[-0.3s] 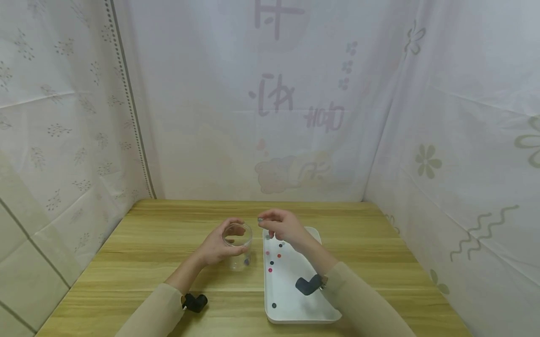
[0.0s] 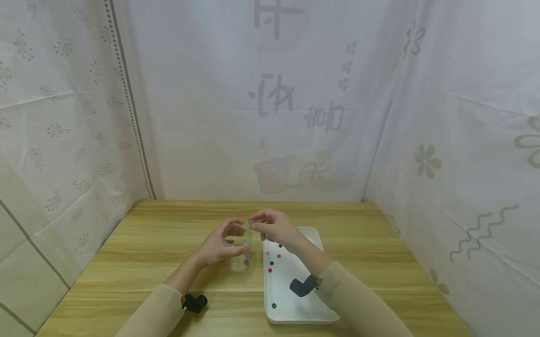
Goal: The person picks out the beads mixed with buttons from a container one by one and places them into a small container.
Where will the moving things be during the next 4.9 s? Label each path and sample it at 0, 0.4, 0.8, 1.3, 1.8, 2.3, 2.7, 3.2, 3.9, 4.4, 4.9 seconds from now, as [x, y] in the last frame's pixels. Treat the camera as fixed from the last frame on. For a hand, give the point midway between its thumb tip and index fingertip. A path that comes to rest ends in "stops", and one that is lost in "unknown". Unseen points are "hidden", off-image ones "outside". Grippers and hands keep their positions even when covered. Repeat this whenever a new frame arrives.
small gray-blue bead: [251, 222] [244, 227] [241, 231] hidden hidden hidden hidden hidden hidden hidden hidden
right hand: [259, 225] [251, 231] [249, 234] [249, 238] [262, 225] [275, 225] [281, 226] [282, 226] [279, 238] [277, 241] [276, 246]

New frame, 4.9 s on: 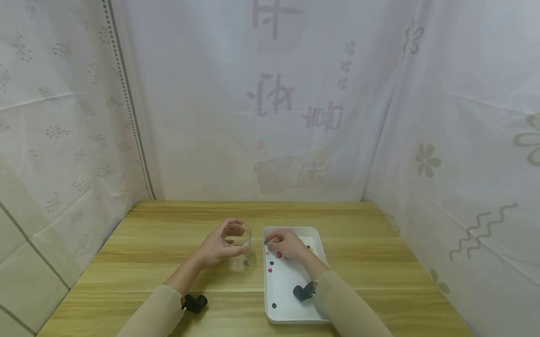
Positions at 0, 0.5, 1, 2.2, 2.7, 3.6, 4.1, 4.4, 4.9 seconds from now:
small gray-green bead: [266, 242] hidden hidden [270, 230] [273, 230] [261, 220] [249, 223] [244, 227] [241, 231]
right hand: [276, 245] [276, 248] [276, 246] [279, 233] [281, 232] [269, 223] [258, 224] [254, 229] [251, 235]

